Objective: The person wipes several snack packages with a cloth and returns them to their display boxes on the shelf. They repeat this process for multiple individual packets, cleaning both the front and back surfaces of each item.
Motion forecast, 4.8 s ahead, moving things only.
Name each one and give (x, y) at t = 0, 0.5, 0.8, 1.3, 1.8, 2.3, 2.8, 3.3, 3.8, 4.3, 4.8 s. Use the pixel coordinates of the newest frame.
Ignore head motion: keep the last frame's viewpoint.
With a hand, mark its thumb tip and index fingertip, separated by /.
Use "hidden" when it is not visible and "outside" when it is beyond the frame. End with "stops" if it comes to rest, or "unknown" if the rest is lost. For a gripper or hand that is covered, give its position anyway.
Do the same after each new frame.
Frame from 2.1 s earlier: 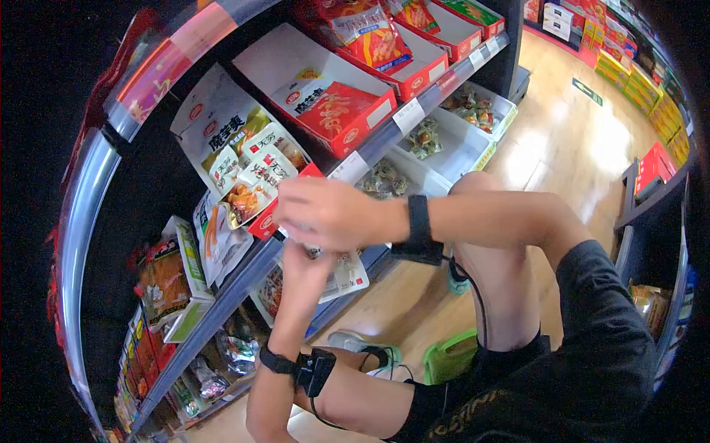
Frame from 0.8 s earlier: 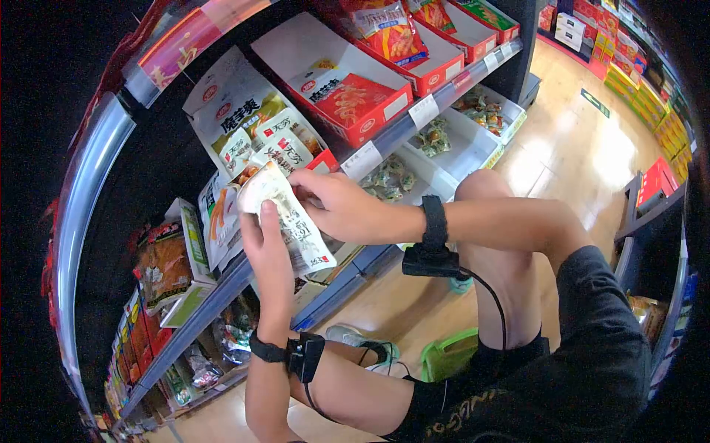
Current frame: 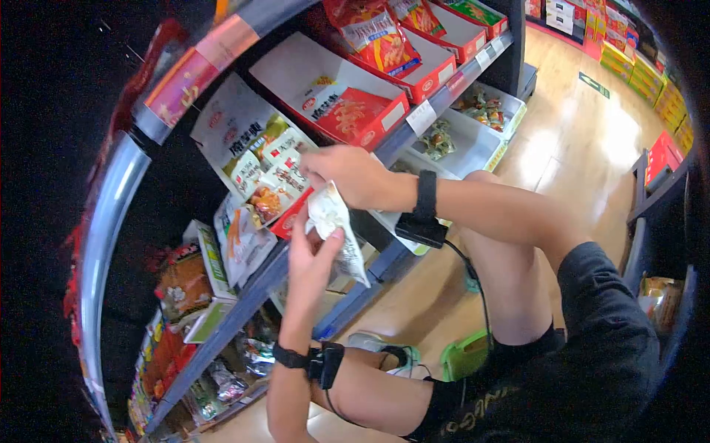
light gray cleaning cloth: (316, 224) (315, 230) (323, 235) (336, 243) hidden hidden hidden (362, 218) (323, 239) (329, 176) (325, 173)
white roast chicken wing packet: (336, 230) (264, 170) (297, 162) stops
white roast chicken wing packet: hidden hidden hidden hidden hidden hidden hidden (356, 246) (370, 207) (317, 201) (306, 197)
left hand: (338, 231)/(311, 203) (252, 184)/(224, 162) (281, 206)/(272, 189) (325, 227)/(336, 210) (337, 256)/(339, 250) (345, 252)/(342, 241) (354, 251)/(354, 238) (342, 246)/(336, 242) (347, 252)/(342, 236) (321, 234)/(310, 216) (319, 238)/(302, 219)
right hand: (316, 191)/(311, 171) (311, 212)/(309, 201) (322, 246)/(314, 236) (349, 241)/(347, 235) (393, 304)/(390, 299) (365, 273)/(361, 268) (355, 259)/(354, 255) (344, 201)/(337, 190) (320, 252)/(300, 226) (319, 188)/(311, 169) (317, 168)/(315, 160)

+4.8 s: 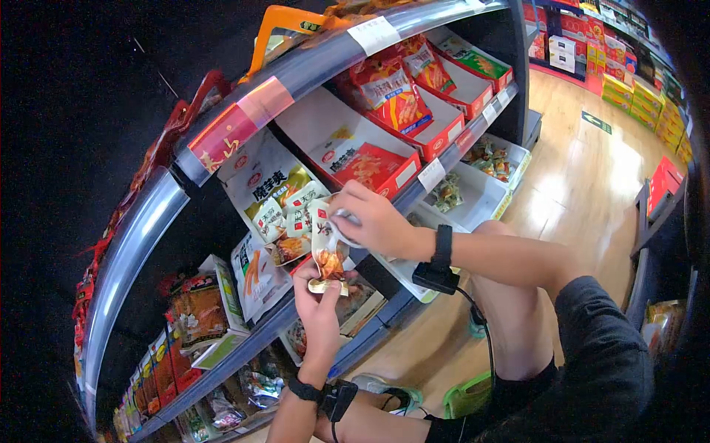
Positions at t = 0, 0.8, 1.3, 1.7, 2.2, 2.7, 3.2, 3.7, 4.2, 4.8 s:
light gray cleaning cloth: (345, 227) (341, 245) (340, 234) (358, 199) (352, 224) (341, 262) (338, 232) (352, 258) (340, 267) (334, 274)
white roast chicken wing packet: (327, 247) (353, 272) (350, 266) (349, 251) (381, 276) (358, 281) (344, 269) (327, 261) (319, 244) (329, 280)
left hand: (337, 283)/(322, 266) (363, 293)/(348, 278) (352, 297)/(343, 280) (343, 287)/(335, 261) (393, 290)/(386, 274) (353, 270)/(348, 256) (342, 273)/(336, 253) (315, 264)/(317, 248) (335, 269)/(355, 255) (378, 294)/(367, 270)
right hand: (338, 222)/(337, 215) (337, 240)/(333, 228) (336, 246)/(329, 222) (349, 207)/(349, 195) (347, 232)/(342, 213) (348, 258)/(330, 246) (348, 235)/(331, 223) (349, 260)/(335, 242) (339, 283)/(321, 241) (343, 285)/(312, 246)

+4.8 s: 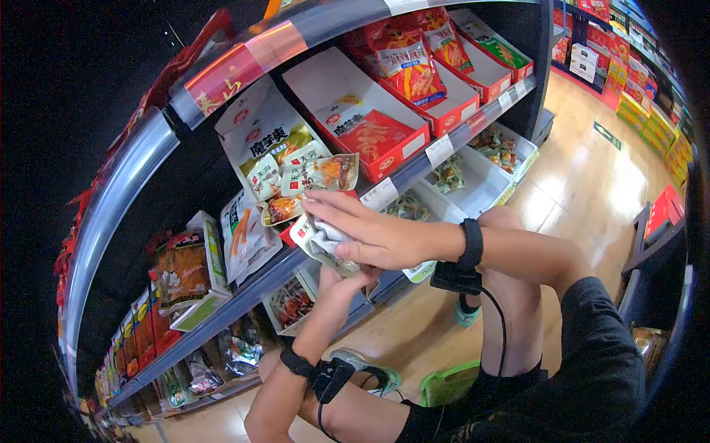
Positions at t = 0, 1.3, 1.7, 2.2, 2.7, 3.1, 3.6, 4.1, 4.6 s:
light gray cleaning cloth: (328, 239) (331, 214) (345, 213) (342, 200) (333, 209) (336, 223) (347, 257) (353, 220) hidden
white roast chicken wing packet: (322, 246) (360, 256) (364, 258) (361, 245) (359, 249) (358, 254) (319, 238) (351, 249) (347, 235)
left hand: (372, 267)/(363, 239) (388, 273)/(373, 245) (389, 273)/(369, 229) (395, 277)/(382, 244) (386, 267)/(364, 238) (386, 267)/(374, 235) (360, 267)/(346, 232) (369, 269)/(340, 216) (370, 262)/(329, 211)
right hand: (337, 252)/(308, 206) (340, 229)/(335, 195) (352, 233)/(345, 195) (352, 213)/(346, 185) (347, 221)/(342, 192) (354, 230)/(340, 207) (365, 262)/(352, 248) (354, 220)/(351, 205) (362, 246)/(355, 228)

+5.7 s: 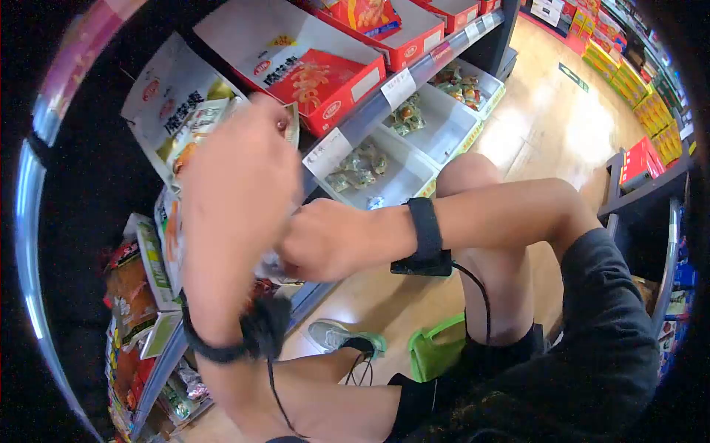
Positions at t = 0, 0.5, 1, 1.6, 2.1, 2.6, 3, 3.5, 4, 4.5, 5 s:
light gray cleaning cloth: (273, 266) (356, 323) (338, 314) (321, 286) (321, 199) (302, 241) (283, 196) (286, 169) (301, 133) (304, 153) (306, 288)
white roast chicken wing packet: hidden hidden hidden hidden (337, 239) (323, 276) (303, 247) (300, 233) (298, 219) (290, 212) (270, 189)
left hand: (278, 137)/(264, 125) (300, 223)/(302, 222) (293, 233)/(293, 232) (300, 230)/(297, 228) (318, 226)/(315, 231) (296, 249)/(296, 245) (277, 239)/(281, 240) (273, 224)/(279, 233) (265, 224)/(277, 232) (256, 215)/(272, 225) (230, 210)/(251, 215)
right hand: (295, 265)/(290, 248) (366, 313)/(369, 303) (348, 303)/(346, 293) (328, 280)/(320, 267) (335, 202)/(336, 187) (310, 263)/(288, 228) (279, 198)/(266, 168) (302, 172)/(284, 154) (312, 152)/(291, 118) (308, 169)/(303, 144) (321, 295)/(288, 269)

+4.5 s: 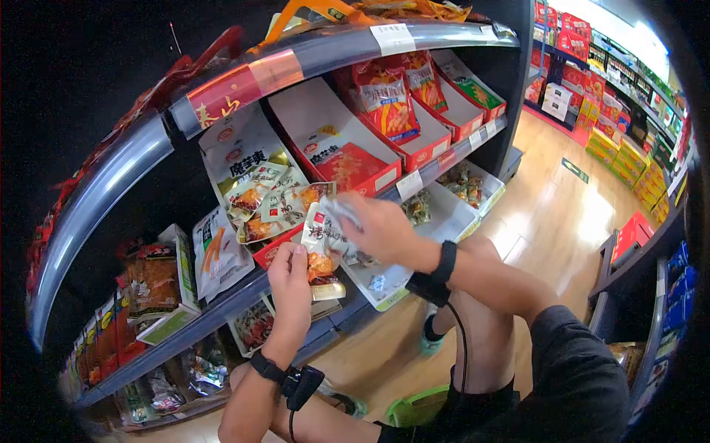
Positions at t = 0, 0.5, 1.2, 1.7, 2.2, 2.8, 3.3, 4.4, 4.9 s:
light gray cleaning cloth: (342, 215) (323, 300) (355, 233) (343, 242) (354, 240) (354, 248) (358, 235) (345, 255) (331, 284)
white roast chicken wing packet: (323, 251) (310, 235) (299, 234) (308, 230) (318, 225) (318, 229) (316, 233) (353, 303) (305, 252)
left hand: (300, 247)/(308, 257) (284, 238)/(297, 247) (276, 242)/(287, 247) (291, 241)/(298, 250) (348, 257)/(311, 223) (340, 261)/(316, 225) (329, 269)/(307, 235) (340, 260)/(388, 285) (290, 239)/(322, 234)
right hand: (342, 225)/(342, 209) (332, 309)/(316, 284) (361, 207)/(365, 199) (339, 231)/(341, 211) (344, 227)/(342, 209) (345, 232)/(339, 217) (350, 214)/(345, 205) (349, 256)/(344, 241) (345, 280)/(337, 263)

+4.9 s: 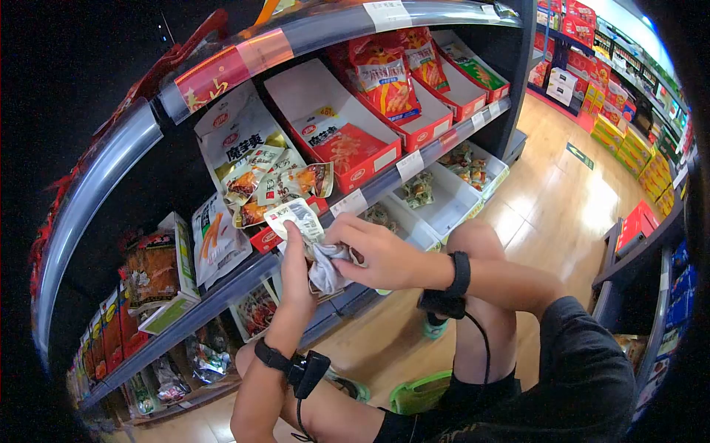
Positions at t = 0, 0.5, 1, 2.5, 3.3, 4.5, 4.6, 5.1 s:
light gray cleaning cloth: (326, 267) (332, 302) (353, 226) (378, 332) (397, 348) (387, 336) (386, 327) (332, 250)
white roast chicken wing packet: (304, 235) (306, 234) (325, 245) (288, 157) (244, 165) stops
left hand: (284, 222)/(318, 216) (275, 221)/(318, 210) (339, 240)/(369, 256) (288, 176)/(278, 130) (334, 273)/(337, 263) (298, 275)/(295, 263) (294, 283)/(290, 267) (304, 281)/(297, 271)
right hand: (341, 263)/(333, 245) (345, 294)/(335, 284) (352, 223)/(349, 208) (348, 324)/(347, 317) (360, 349)/(357, 344) (360, 328)/(354, 321) (357, 318)/(353, 311) (318, 244)/(308, 233)

